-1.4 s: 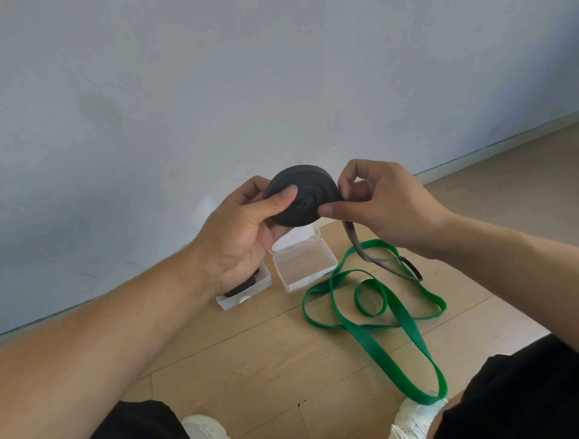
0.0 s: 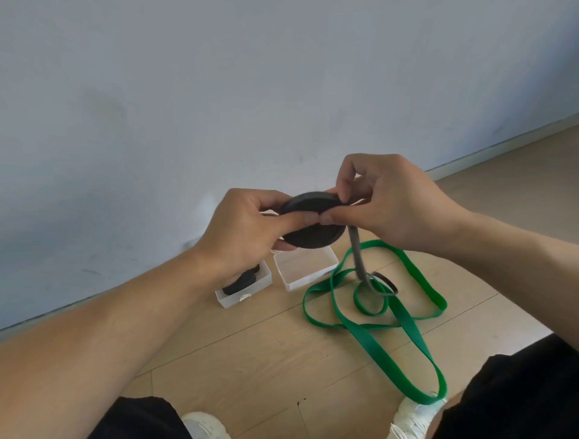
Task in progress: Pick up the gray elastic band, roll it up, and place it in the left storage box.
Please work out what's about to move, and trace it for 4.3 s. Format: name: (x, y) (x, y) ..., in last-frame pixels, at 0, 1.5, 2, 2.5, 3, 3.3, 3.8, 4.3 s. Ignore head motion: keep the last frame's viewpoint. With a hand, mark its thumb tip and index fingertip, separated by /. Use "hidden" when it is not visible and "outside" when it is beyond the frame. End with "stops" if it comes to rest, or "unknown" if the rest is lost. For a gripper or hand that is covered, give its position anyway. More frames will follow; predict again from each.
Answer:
dark gray elastic band: (312, 220) (297, 245) (289, 219) (276, 258) (282, 239) (289, 225) (299, 250) (290, 221)
left hand: (317, 215)/(311, 208) (321, 239)/(312, 224) (286, 190)/(283, 195) (305, 236)/(287, 237) (299, 203)/(291, 212) (286, 186)/(287, 196) (332, 228)/(306, 224) (300, 179)/(281, 200)
right hand: (324, 218)/(349, 200) (318, 238)/(327, 228) (309, 216)/(325, 204) (326, 229)/(341, 215) (307, 236)/(325, 226) (302, 211)/(322, 205) (313, 236)/(328, 220) (313, 215)/(331, 202)

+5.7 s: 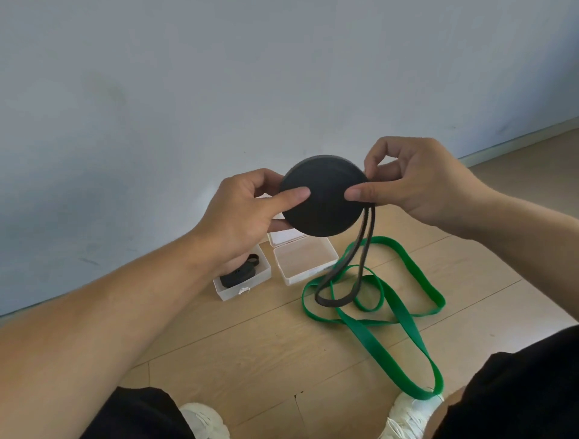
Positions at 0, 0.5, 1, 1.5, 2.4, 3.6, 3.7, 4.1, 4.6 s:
dark gray elastic band: (323, 196) (317, 183) (317, 239) (310, 209) (303, 207) (291, 250) (288, 246) (294, 239) (297, 210)
left hand: (303, 193)/(298, 196) (303, 187)/(295, 180) (326, 220)/(328, 215) (300, 186)/(294, 190) (296, 166)/(289, 181) (319, 219)/(288, 223) (319, 213)/(287, 219) (319, 197)/(294, 213) (284, 153)/(278, 185)
right hand: (345, 194)/(369, 182) (346, 196)/(371, 187) (343, 235)/(356, 221) (338, 207)/(360, 196) (329, 202)/(352, 192) (339, 225)/(350, 210) (332, 228)/(342, 214) (322, 224)/(338, 211) (327, 186)/(333, 176)

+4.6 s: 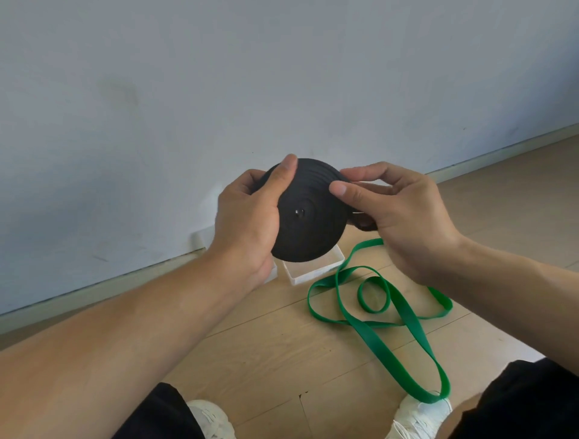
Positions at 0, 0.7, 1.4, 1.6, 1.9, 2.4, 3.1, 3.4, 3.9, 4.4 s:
dark gray elastic band: (306, 210) (308, 244) (286, 218) (259, 213) (247, 208) (254, 259) (236, 263) (234, 265) stops
left hand: (294, 153)/(288, 185) (324, 189)/(323, 206) (282, 165)/(284, 185) (248, 159)/(252, 181) (235, 153)/(245, 184) (218, 221)/(214, 227) (236, 273)/(208, 262) (239, 275)/(205, 259) (241, 274)/(199, 254) (244, 278)/(197, 260)
right hand: (337, 186)/(342, 177) (327, 224)/(313, 191) (296, 202)/(295, 167) (267, 212)/(265, 163) (257, 208)/(257, 162) (259, 254)/(259, 234) (242, 263)/(251, 253) (238, 262)/(244, 251) (234, 265)/(243, 250) (247, 272)/(243, 264)

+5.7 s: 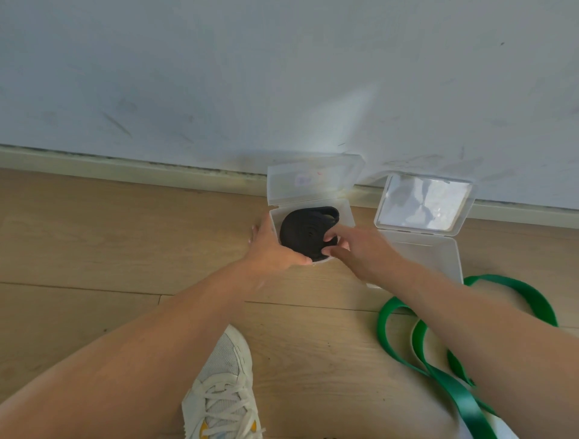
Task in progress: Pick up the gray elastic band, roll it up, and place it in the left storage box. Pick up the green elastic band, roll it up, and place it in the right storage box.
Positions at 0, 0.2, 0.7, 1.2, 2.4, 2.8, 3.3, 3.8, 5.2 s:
dark gray elastic band: (308, 233) (308, 233) (309, 233) (307, 233) (314, 243) stops
green elastic band: (448, 358) (448, 358) (448, 358) (448, 358) (502, 358) outside hidden hidden hidden
left hand: (327, 266)/(279, 210) (324, 263)/(259, 202) (319, 269)/(267, 188) (316, 267)/(266, 190) (315, 270)/(306, 225) (491, 345)/(485, 284) unknown
right hand: (323, 248)/(323, 240) (324, 263)/(324, 248) (313, 253)/(313, 252) (307, 249)/(307, 250) (413, 376)/(434, 355) (487, 411)/(489, 387) unknown

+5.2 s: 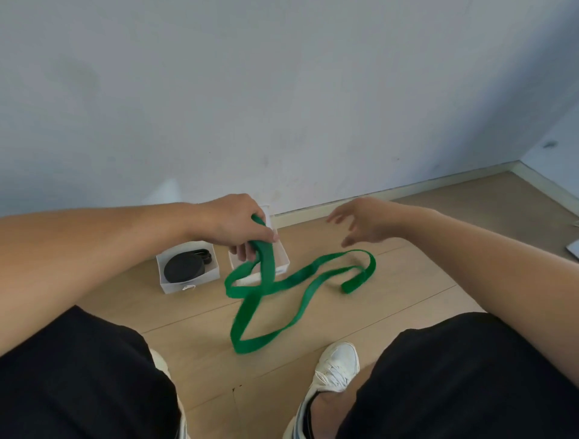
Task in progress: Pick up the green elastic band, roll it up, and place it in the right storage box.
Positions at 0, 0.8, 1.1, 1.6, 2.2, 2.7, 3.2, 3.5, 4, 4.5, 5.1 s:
green elastic band: (271, 285) (257, 275) (241, 257) (244, 240) (254, 212) (274, 225) (271, 228) (289, 229) (287, 241) (285, 239) (279, 235)
left hand: (278, 238)/(260, 246) (262, 192)/(240, 219) (239, 158)/(243, 205) (222, 173)/(227, 191) (247, 147)/(262, 172) (256, 163)/(255, 185) (249, 167)/(257, 190) (249, 162)/(264, 187) (268, 197)/(248, 217) (259, 177)/(272, 194) (277, 194)/(266, 197)
right hand: (342, 248)/(327, 221) (239, 230)/(242, 214) (236, 214)/(230, 197) (238, 203)/(237, 184) (236, 175)/(239, 146) (236, 187)/(238, 159) (231, 196)/(235, 149) (228, 192)/(236, 143) (239, 198)/(230, 108) (219, 194)/(225, 133) (239, 196)/(238, 185)

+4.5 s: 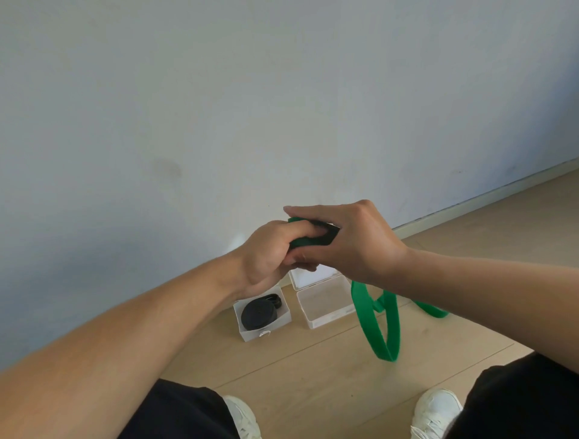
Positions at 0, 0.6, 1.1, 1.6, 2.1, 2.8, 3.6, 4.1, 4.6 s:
green elastic band: (360, 294) (352, 288) (352, 274) (359, 283) (349, 275) (341, 280) (343, 281) (337, 264) (334, 259)
left hand: (322, 231)/(337, 246) (342, 245)/(330, 247) (332, 234)/(337, 230) (353, 237)/(337, 244) (324, 224)/(336, 236) (342, 239)/(340, 251) (346, 229)/(337, 241) (311, 203)/(323, 226) (313, 193)/(313, 214)
right hand: (289, 253)/(287, 199) (306, 251)/(303, 240) (310, 259)/(300, 214) (312, 255)/(316, 238) (313, 258)/(300, 209) (295, 252)/(305, 218) (305, 244)/(302, 221) (318, 246)/(306, 214) (309, 238)/(309, 212)

